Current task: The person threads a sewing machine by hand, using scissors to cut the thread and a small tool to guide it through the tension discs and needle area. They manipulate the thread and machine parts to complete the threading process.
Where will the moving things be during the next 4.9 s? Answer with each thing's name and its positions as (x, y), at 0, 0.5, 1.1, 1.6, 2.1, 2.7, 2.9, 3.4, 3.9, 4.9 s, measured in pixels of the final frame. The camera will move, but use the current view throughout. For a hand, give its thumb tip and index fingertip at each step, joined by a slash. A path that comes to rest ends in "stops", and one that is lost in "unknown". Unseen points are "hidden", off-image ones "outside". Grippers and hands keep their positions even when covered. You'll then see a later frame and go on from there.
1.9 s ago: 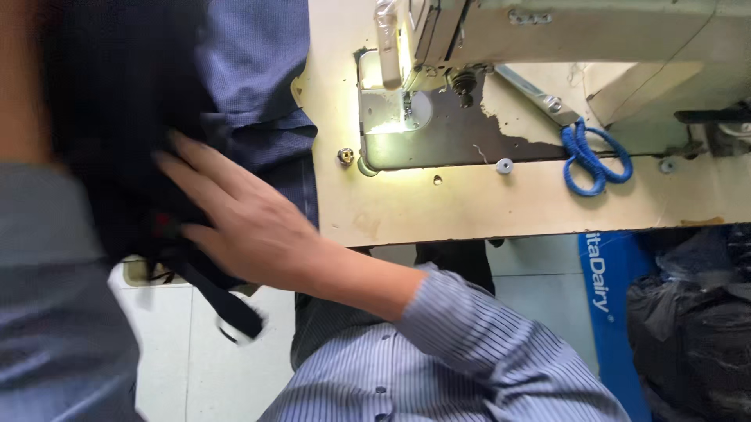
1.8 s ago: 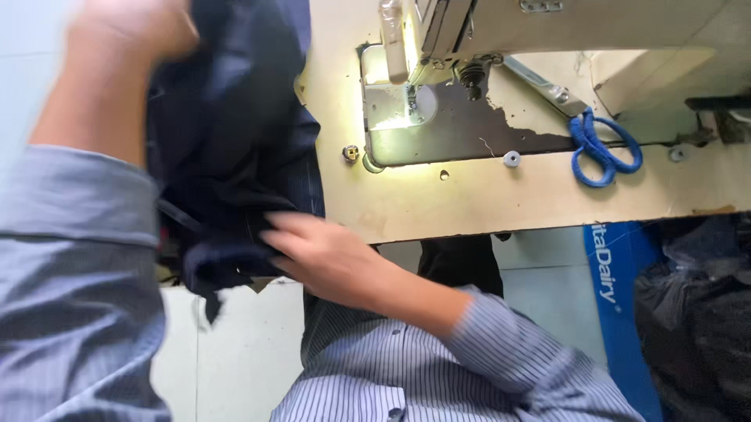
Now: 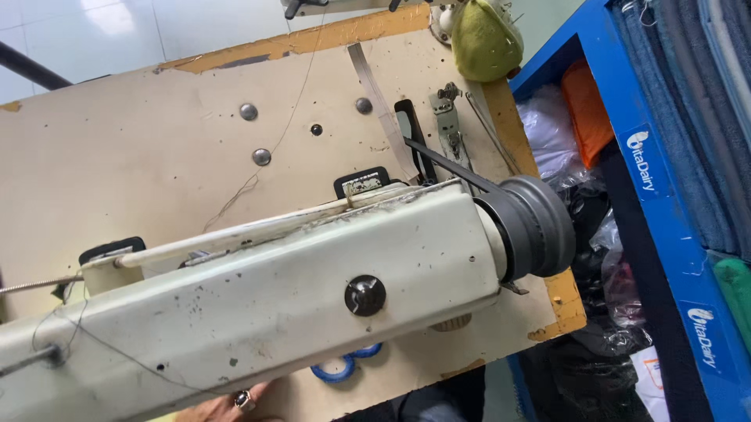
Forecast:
small metal bobbin: hidden hidden (497, 408) (490, 372) (484, 342) stops
right hand: (346, 364)/(354, 353) outside/(389, 410) (507, 401)/(497, 391) (489, 362)/(487, 359) (475, 378)/(477, 372) (493, 362)/(494, 357) (523, 339)/(527, 337) (477, 248)/(481, 245) (435, 241)/(431, 212) (480, 389)/(483, 408)

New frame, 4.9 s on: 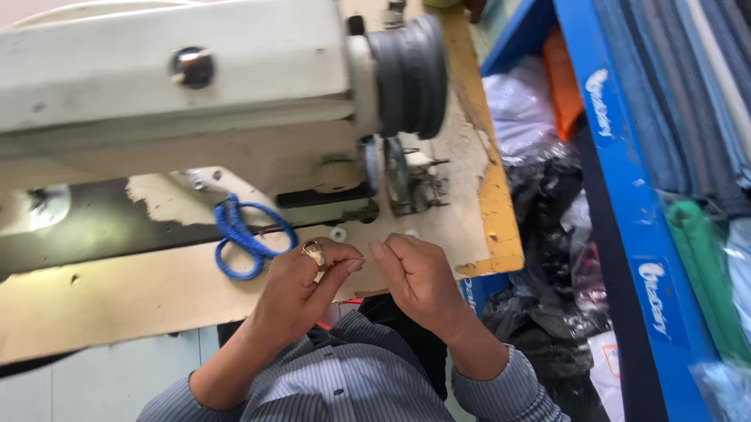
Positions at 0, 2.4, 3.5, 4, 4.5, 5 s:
length of dark thread: hidden hidden (225, 271) (204, 286) (215, 294) (215, 305)
left hand: (358, 265)/(364, 264) outside/(96, 419) (234, 307)/(204, 237) (181, 300)/(203, 295) (175, 310)/(176, 309) (43, 365)/(101, 322)
right hand: (382, 250)/(385, 277) (250, 272)/(236, 280) (258, 268)/(254, 264) (292, 255)/(282, 247) (268, 277)/(261, 282) (257, 299)/(256, 301)

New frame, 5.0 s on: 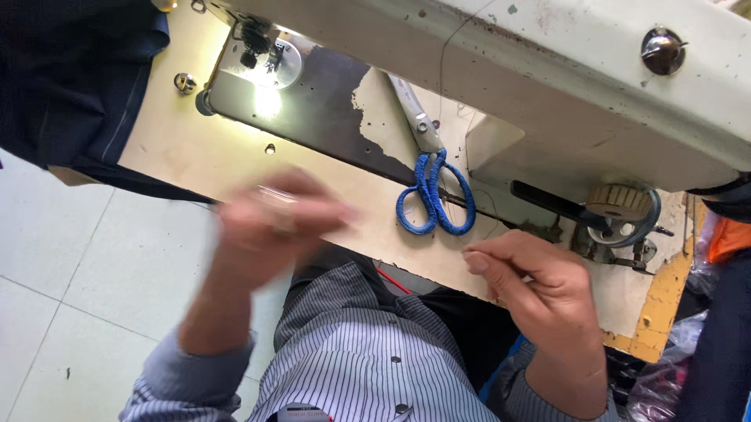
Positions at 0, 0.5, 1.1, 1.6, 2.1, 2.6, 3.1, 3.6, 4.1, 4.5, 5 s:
blue-handled scissors: (429, 150) (429, 150) (429, 150) (429, 150) (431, 144) (483, 219) (482, 222) (458, 286) (438, 289) (457, 215) (433, 171)
length of dark thread: (452, 249) (435, 271) (372, 201) (402, 198) (348, 189) (359, 189) (436, 210) (339, 155) (350, 188) (348, 174) (433, 214)
left hand: (302, 220)/(340, 206) (419, 270)/(434, 260) (318, 201)/(310, 200) (404, 211)/(406, 202) (364, 164)/(367, 163) (361, 167)/(363, 146) (435, 223)/(435, 197) (333, 114)/(329, 125) (355, 184)/(341, 187) (343, 170)/(342, 170) (419, 200)/(422, 197)
right hand: (475, 262)/(470, 262) (421, 301)/(411, 203) (437, 208)/(433, 202) (413, 201)/(416, 198) (434, 210)/(445, 162) (464, 262)/(499, 263) (470, 261)/(472, 251) (499, 310)/(446, 307) (474, 337)/(432, 316) (436, 259)/(468, 248) (420, 249)/(420, 202)

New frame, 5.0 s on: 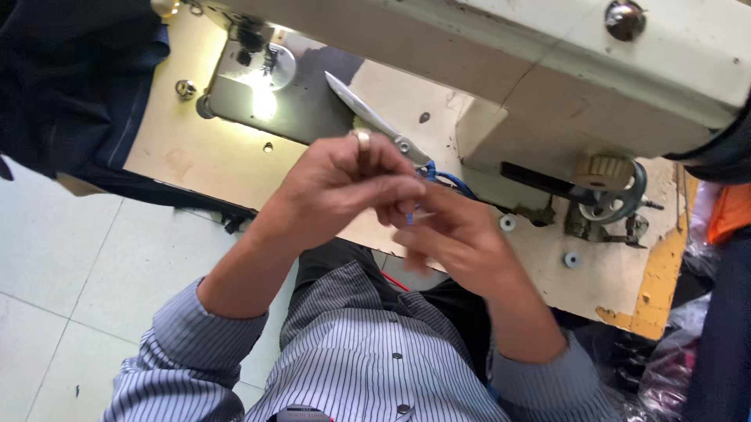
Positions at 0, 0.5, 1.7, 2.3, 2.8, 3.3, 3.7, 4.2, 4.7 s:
length of dark thread: (420, 199) (390, 181) (480, 219) (476, 223) (467, 211) (477, 217) (493, 222) (496, 220) (492, 236)
left hand: (404, 183)/(406, 181) (345, 157)/(343, 154) (475, 228)/(461, 223) (483, 213)/(486, 209) (453, 195)/(447, 216) (460, 225)/(456, 225) (474, 218)/(474, 219) (499, 215)/(496, 213) (503, 227)/(505, 227)
right hand: (412, 237)/(409, 192) (454, 218)/(451, 225) (484, 231)/(491, 222) (467, 245)/(464, 223) (488, 234)/(487, 222) (506, 229)/(495, 229) (510, 231)/(503, 234) (499, 234)/(491, 236) (505, 235)/(478, 241)

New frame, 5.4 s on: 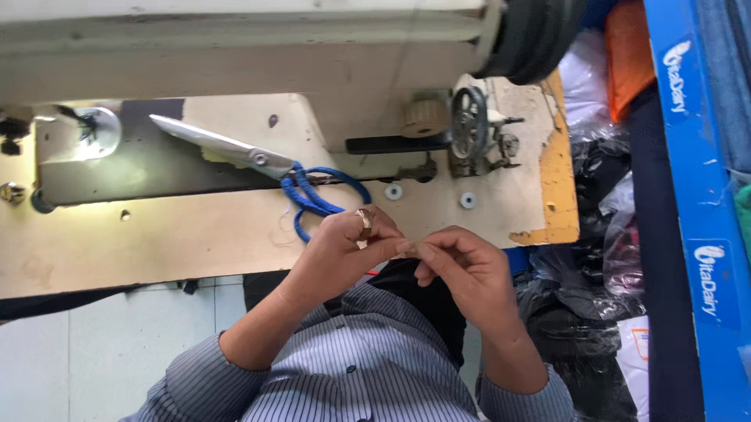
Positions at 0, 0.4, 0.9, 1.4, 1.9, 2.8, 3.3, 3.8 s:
length of dark thread: (412, 249) (459, 219) (449, 190) (445, 210) (447, 214) (414, 245) (436, 232) (542, 178)
left hand: (409, 250)/(405, 254) (446, 231)/(449, 227) (430, 197)/(431, 199) (428, 207)/(431, 201) (429, 220)/(430, 216) (397, 252)/(398, 249) (418, 240)/(418, 234) (522, 180)/(515, 182)
right hand: (427, 253)/(421, 255) (504, 209)/(501, 208) (580, 320)/(575, 330) (513, 265)/(508, 256) (462, 273)/(472, 253) (454, 230)/(468, 204) (455, 224)/(461, 211) (567, 190)/(542, 183)

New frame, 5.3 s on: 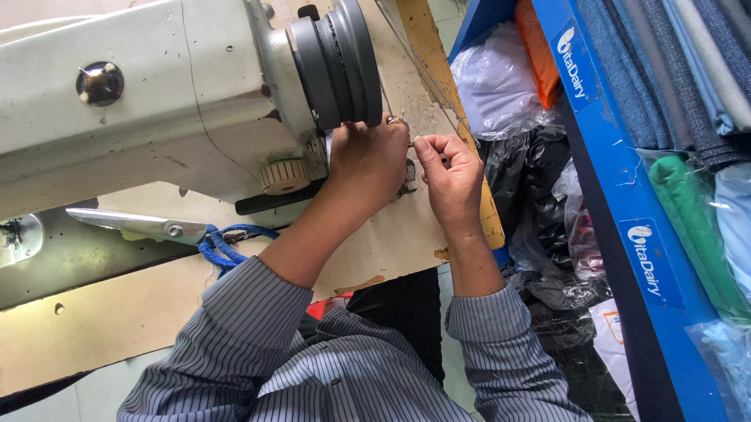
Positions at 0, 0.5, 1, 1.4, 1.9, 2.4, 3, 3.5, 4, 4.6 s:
left hand: (391, 155)/(388, 158) (412, 147)/(403, 146) (421, 138)/(413, 140) (408, 148)/(402, 153) (404, 155)/(396, 152) (405, 153)/(395, 156) (402, 147)/(391, 146) stops
right hand: (418, 144)/(418, 152) (426, 135)/(425, 145) (434, 134)/(434, 136) (419, 142)/(420, 146) (420, 150)/(420, 152) (418, 149)/(417, 151) (441, 174)/(419, 149) (417, 139)/(415, 142) (415, 139)/(413, 146) (434, 148)/(435, 140)

